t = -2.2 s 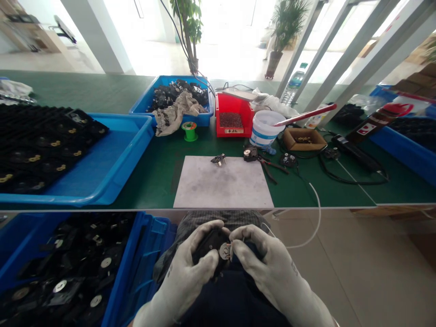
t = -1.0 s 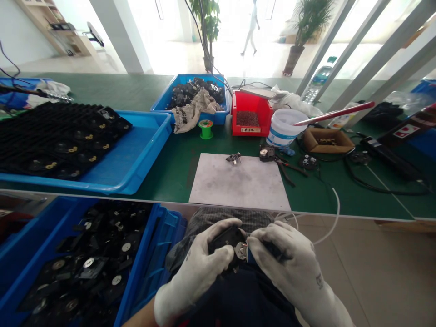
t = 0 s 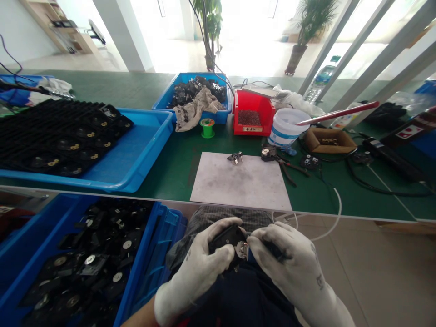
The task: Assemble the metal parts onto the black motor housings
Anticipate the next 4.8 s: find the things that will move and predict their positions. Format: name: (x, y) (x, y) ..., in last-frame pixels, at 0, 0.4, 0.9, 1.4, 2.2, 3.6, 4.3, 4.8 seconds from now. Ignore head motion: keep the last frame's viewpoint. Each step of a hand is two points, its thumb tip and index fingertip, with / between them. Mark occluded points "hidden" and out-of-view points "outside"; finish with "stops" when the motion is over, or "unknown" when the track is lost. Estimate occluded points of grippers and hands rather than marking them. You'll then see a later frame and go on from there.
black square motor housing: (230, 243) (229, 245) (229, 246) (230, 246) (229, 245) (226, 248) (237, 188) (241, 162)
small dark motor block with metal fitting: (257, 252) (257, 253) (257, 255) (258, 255) (256, 254) (259, 258) (261, 191) (261, 164)
right hand: (253, 236)/(256, 248) (254, 236)/(256, 248) (253, 238)/(257, 251) (255, 237)/(257, 249) (252, 237)/(256, 250) (250, 243)/(256, 256) (257, 192)/(265, 206) (254, 156)/(261, 167)

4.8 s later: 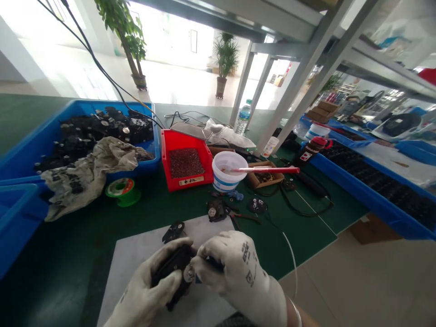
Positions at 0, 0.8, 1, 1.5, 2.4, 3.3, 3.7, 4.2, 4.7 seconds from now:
black square motor housing: (176, 271) (167, 260) (167, 260) (168, 261) (169, 265) (170, 266) stops
small dark motor block with metal fitting: (206, 269) (194, 256) (194, 256) (195, 255) (197, 258) (198, 262) stops
left hand: (188, 266)/(188, 244) (175, 252)/(179, 242) (175, 251)/(180, 241) (176, 253)/(181, 241) (178, 255)/(184, 242) (180, 260)/(185, 242) (180, 258)/(184, 242) stops
right hand: (193, 257)/(206, 271) (184, 251)/(194, 257) (184, 250)/(192, 256) (185, 249)/(194, 256) (186, 251)/(196, 260) (187, 253)/(197, 264) (185, 254)/(197, 265) (187, 254)/(195, 263) (185, 258)/(196, 265)

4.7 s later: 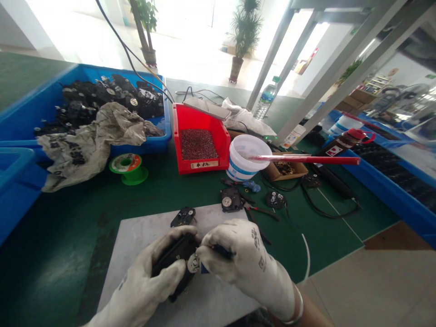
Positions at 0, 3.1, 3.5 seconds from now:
black square motor housing: (178, 261) outside outside
left hand: (189, 253)/(191, 232) outside/(219, 320) outside/(215, 300)
right hand: (198, 252)/(210, 261) outside outside

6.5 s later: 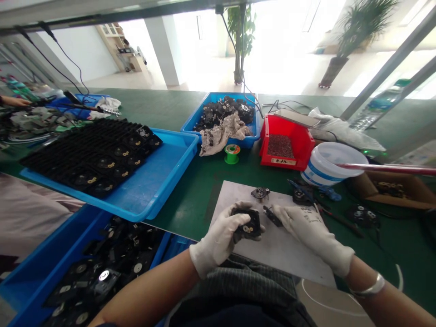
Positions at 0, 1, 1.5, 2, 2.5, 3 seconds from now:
black square motor housing: (247, 223) (254, 220) (261, 240) (268, 242) (285, 227) (279, 223)
small dark motor block with metal fitting: (272, 216) (278, 210) (278, 210) (278, 210) hidden hidden
left hand: (252, 216)/(251, 206) (248, 212)/(249, 198) (262, 230)/(260, 225) (271, 236)/(265, 227) (290, 248)/(286, 195) (277, 244)/(288, 194)
right hand: (275, 207)/(278, 217) (263, 216)/(255, 223) (273, 228)/(260, 231) (280, 225)/(267, 228) (303, 215)/(287, 216) (304, 224)/(290, 224)

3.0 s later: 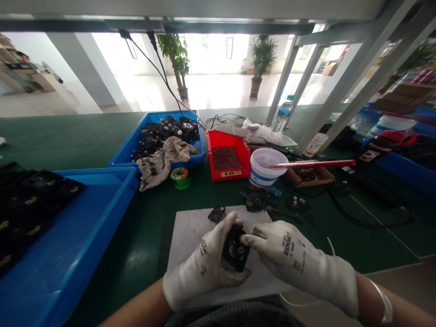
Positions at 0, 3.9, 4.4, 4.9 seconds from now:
black square motor housing: (236, 248) (217, 212) (214, 223) (221, 230)
left hand: (242, 270)/(235, 214) (236, 230)/(213, 193) (232, 234)/(198, 200) (229, 236)/(207, 211)

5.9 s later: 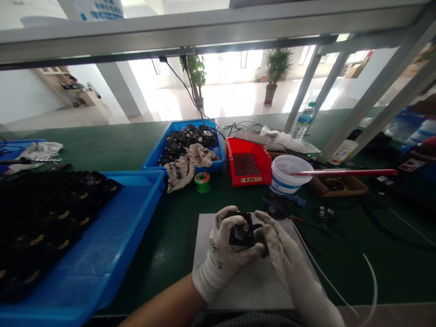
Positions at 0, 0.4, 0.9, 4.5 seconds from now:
black square motor housing: (242, 231) (247, 230) (248, 229) (206, 206)
left hand: (260, 243)/(241, 220) (260, 242)/(246, 221) (259, 241)/(244, 214) (224, 204)/(179, 191)

